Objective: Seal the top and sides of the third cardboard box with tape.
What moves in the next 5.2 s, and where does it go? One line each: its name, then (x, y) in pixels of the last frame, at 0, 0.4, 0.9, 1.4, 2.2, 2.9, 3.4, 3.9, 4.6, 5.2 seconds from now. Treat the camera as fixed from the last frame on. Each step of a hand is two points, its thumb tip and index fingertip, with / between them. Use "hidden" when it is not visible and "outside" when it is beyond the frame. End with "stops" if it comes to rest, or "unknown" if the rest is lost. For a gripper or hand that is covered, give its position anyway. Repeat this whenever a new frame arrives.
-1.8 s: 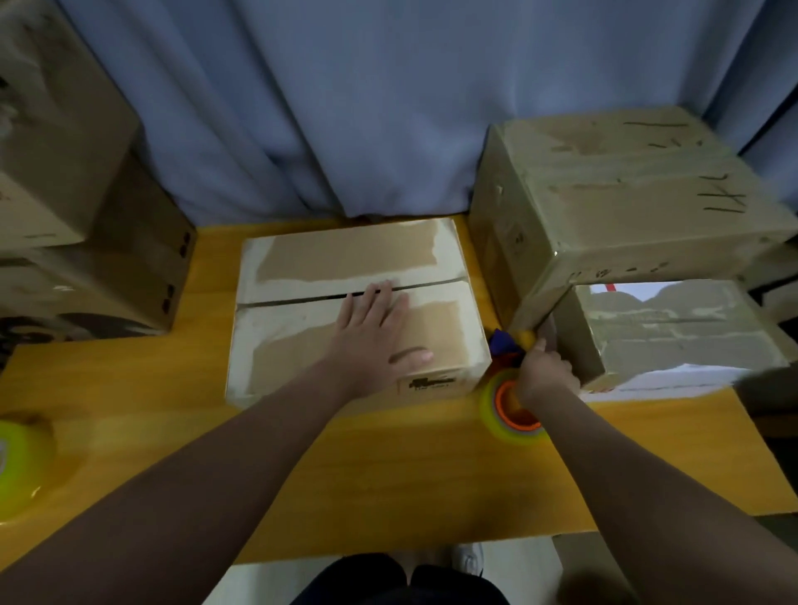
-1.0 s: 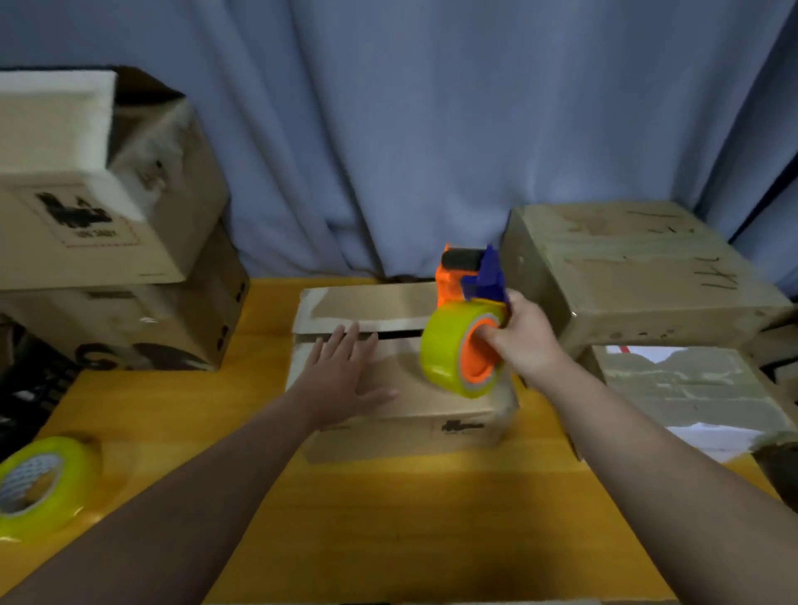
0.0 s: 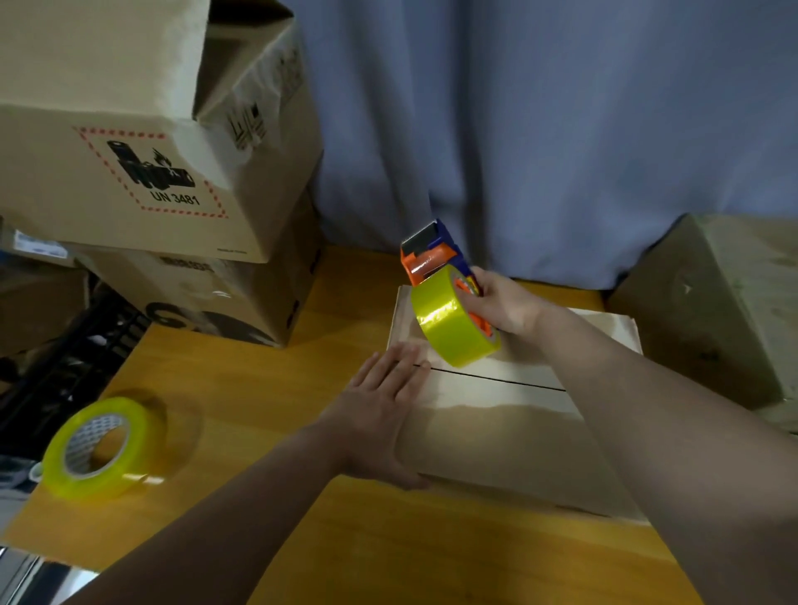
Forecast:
brown cardboard box with pale torn patches: (517, 402) (518, 401) (508, 403) (511, 416) (511, 416) (511, 416) (511, 416) (527, 411) (541, 405) (517, 385)
blue and orange tape dispenser with yellow roll: (449, 299) (500, 290) (477, 349) (463, 357) (530, 357) (532, 372) (530, 368) (546, 365) (544, 369) (528, 350)
left hand: (430, 480)/(430, 352) (432, 397)/(426, 342) (396, 335)/(421, 341) (404, 327)/(413, 339) (323, 327)/(320, 346) (371, 349)/(342, 372) (371, 332)/(345, 325) (455, 491)/(440, 351) (454, 475)/(448, 345) (439, 453)/(441, 328)
right hand: (442, 286)/(445, 283) (499, 293)/(513, 227) (483, 359)/(482, 282) (473, 364)/(466, 285) (516, 342)/(479, 291) (519, 358)/(485, 307) (513, 372)/(489, 311) (499, 346)/(481, 266) (487, 355)/(446, 299) (495, 363)/(464, 323)

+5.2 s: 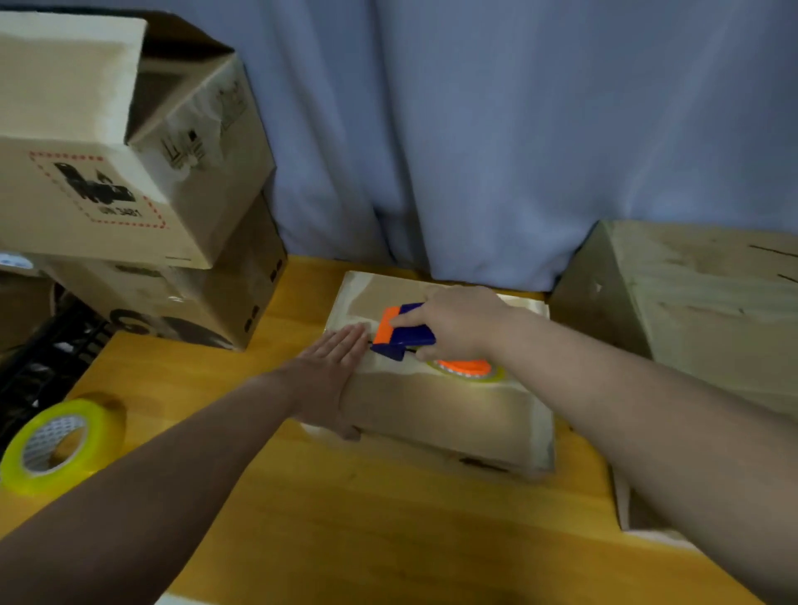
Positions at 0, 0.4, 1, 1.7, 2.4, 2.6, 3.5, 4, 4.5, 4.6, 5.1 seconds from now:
brown cardboard box with pale torn patches: (434, 374) (434, 377) (434, 368) (447, 363) (431, 364) (406, 363) (382, 363) (383, 364) (384, 344) (384, 344) (382, 338)
blue and orange tape dispenser with yellow roll: (439, 342) (539, 358) (553, 353) (559, 362) (549, 366) (517, 357) (568, 360) (567, 359) (540, 417) (540, 417) (605, 468)
left hand: (365, 438)/(370, 325) (397, 392)/(374, 323) (443, 448)/(423, 335) (434, 374)/(415, 316) (482, 385)/(451, 321) (450, 378)/(425, 320) (445, 377)/(420, 322) (462, 377)/(410, 318) (462, 404)/(462, 340) (471, 397)/(467, 340) (464, 391)/(461, 337)
right hand: (407, 353)/(385, 319) (501, 363)/(473, 329) (492, 341)/(469, 272) (496, 341)/(476, 288) (500, 378)/(496, 348) (480, 354)/(459, 327) (541, 359)/(499, 327) (539, 355)/(496, 323) (506, 407)/(483, 352) (507, 406)/(486, 352) (568, 451)/(560, 385)

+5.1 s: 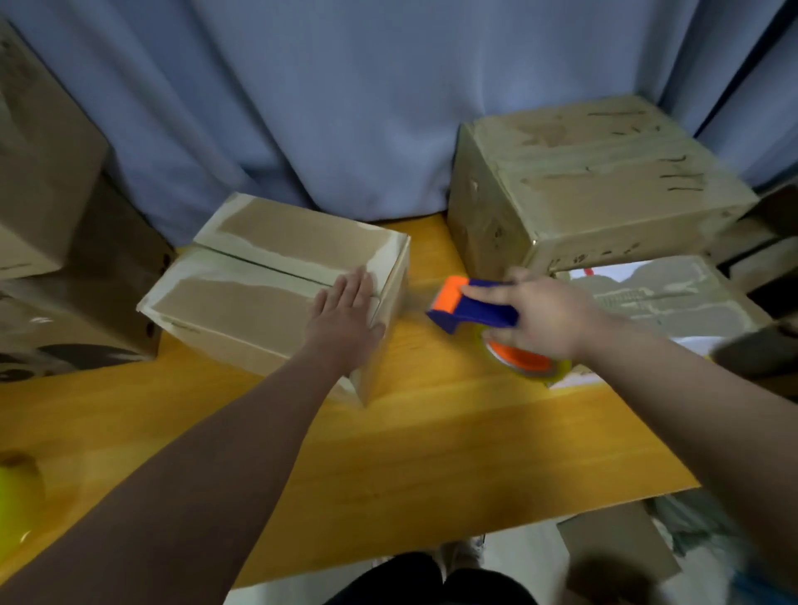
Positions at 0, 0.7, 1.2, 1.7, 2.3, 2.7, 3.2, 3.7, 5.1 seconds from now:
brown cardboard box with pale torn patches: (284, 289) (294, 289) (302, 290) (319, 295) (329, 295) (329, 294) (325, 281) (321, 280) (319, 291)
blue and orange tape dispenser with yellow roll: (501, 328) (496, 356) (487, 361) (471, 371) stops
left hand: (380, 315)/(364, 267) (392, 308)/(370, 267) (397, 309)/(374, 268) (397, 332)/(383, 284) (403, 344)/(389, 292) (393, 343)/(388, 291) (379, 353)/(374, 283) (382, 329)/(379, 280) (342, 370)/(321, 309)
right hand: (473, 329)/(453, 276) (470, 342)/(467, 344) (457, 351)/(462, 349) (480, 352)/(494, 347) (411, 322)/(410, 345) (433, 360)/(446, 366) (390, 343)/(406, 352) (416, 317)/(421, 308) (370, 363)/(348, 324)

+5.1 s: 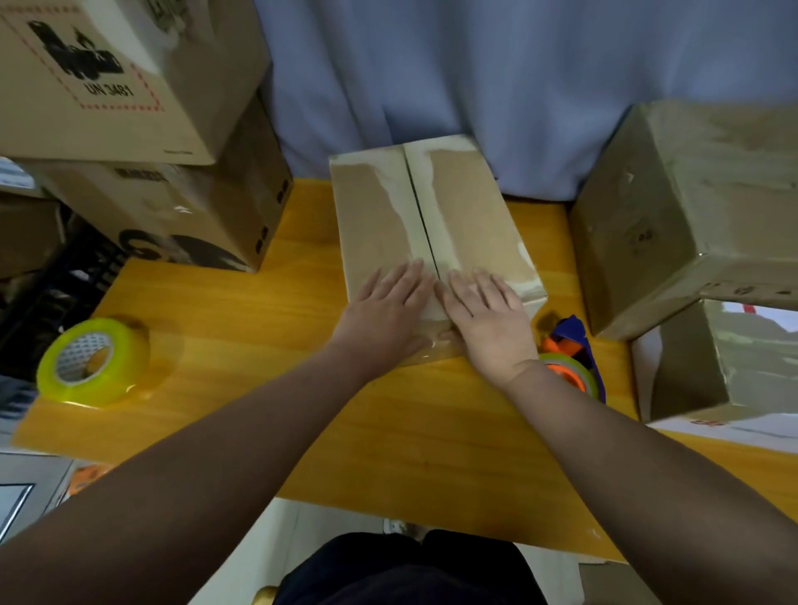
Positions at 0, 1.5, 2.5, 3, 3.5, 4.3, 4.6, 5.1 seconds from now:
brown cardboard box with pale torn patches: (430, 247) (457, 249) stops
blue and orange tape dispenser with yellow roll: (570, 367) (570, 273) (492, 270) (539, 245) (485, 239) (499, 294) (479, 301) (465, 290)
left hand: (435, 331)/(431, 264) (519, 118)/(528, 238) (476, 179)/(475, 204) (409, 204)/(412, 220) (381, 248)/(373, 268) (336, 271)/(328, 290) (332, 279)/(313, 304) (330, 283)/(310, 304)
right hand: (458, 334)/(449, 289) (591, 282)/(602, 217) (486, 285)/(528, 169) (533, 250)/(525, 143) (479, 239)/(443, 148) (466, 309)/(435, 242) (447, 316)/(421, 260) (438, 299)/(413, 258)

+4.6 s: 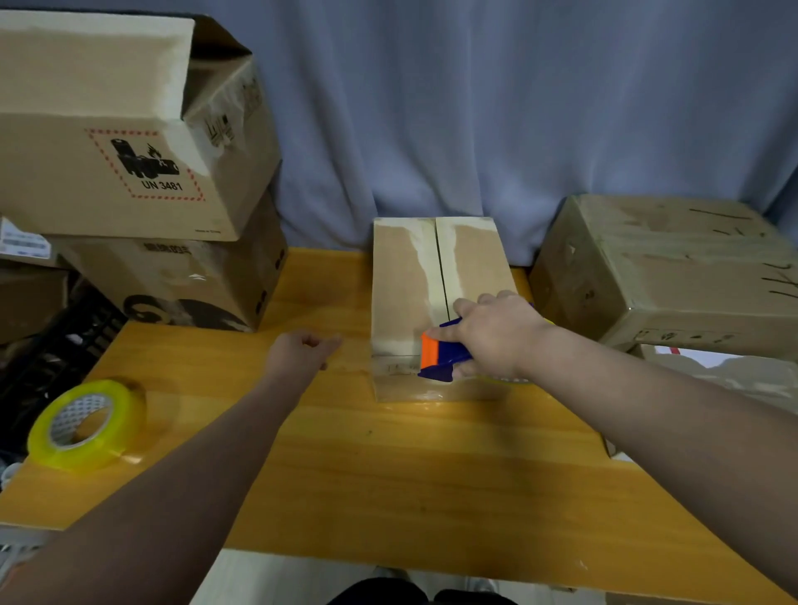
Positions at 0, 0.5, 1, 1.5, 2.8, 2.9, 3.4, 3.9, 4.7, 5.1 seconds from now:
blue and orange tape dispenser with yellow roll: (466, 349) (454, 341) (450, 342) (452, 343) (452, 344) (452, 344) (456, 347) (532, 344) (530, 352) (502, 355)
left hand: (340, 334)/(324, 356) (336, 338)/(317, 358) (363, 359)/(348, 374) (341, 343)/(346, 357) (380, 365)/(396, 347) (380, 367)/(395, 352) (402, 386)/(394, 327) (398, 390)/(390, 326) (428, 384)/(411, 326) (431, 384)/(422, 325)
right hand: (442, 362)/(418, 317) (433, 349)/(409, 315) (435, 352)/(417, 321) (434, 353)/(409, 320) (432, 353)/(408, 321) (432, 354)/(409, 322) (442, 361)/(417, 326) (517, 352)/(482, 319) (517, 360)/(482, 323) (494, 356)/(466, 331)

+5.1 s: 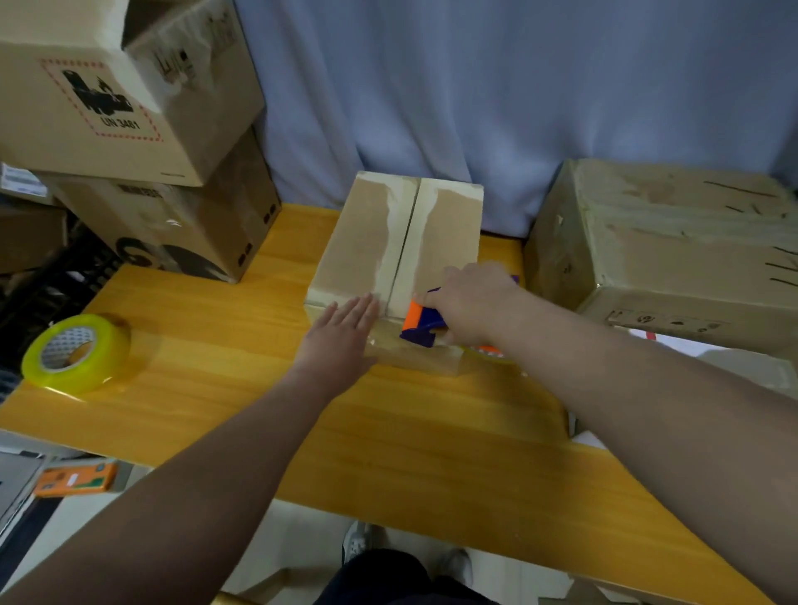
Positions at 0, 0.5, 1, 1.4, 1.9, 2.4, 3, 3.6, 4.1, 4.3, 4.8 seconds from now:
brown cardboard box with pale torn patches: (399, 271) (377, 269) (372, 271) (366, 268) (375, 268) (381, 273) (386, 270) (392, 265) (396, 264) (390, 263) (386, 264)
blue and orange tape dispenser with yellow roll: (451, 322) (489, 329) (477, 328) (472, 326) (522, 342) (585, 370) (562, 378) (513, 390) (499, 408) stops
left hand: (382, 346)/(377, 286) (362, 348)/(368, 290) (347, 346)/(340, 287) (402, 355)/(403, 293) (414, 348)/(421, 294) (433, 350)/(412, 295) (440, 343)/(408, 298) (443, 349)/(407, 296) (445, 348)/(407, 295) (449, 351)/(406, 294) (430, 356)/(413, 294)
right hand: (440, 322)/(418, 294) (464, 336)/(436, 283) (466, 337)/(448, 303) (466, 338)/(447, 302) (497, 349)/(470, 290) (544, 365)/(515, 307) (535, 372)/(518, 350) (506, 352)/(525, 364) (501, 372)/(516, 366) (473, 347)/(451, 370) (480, 347)/(499, 343)

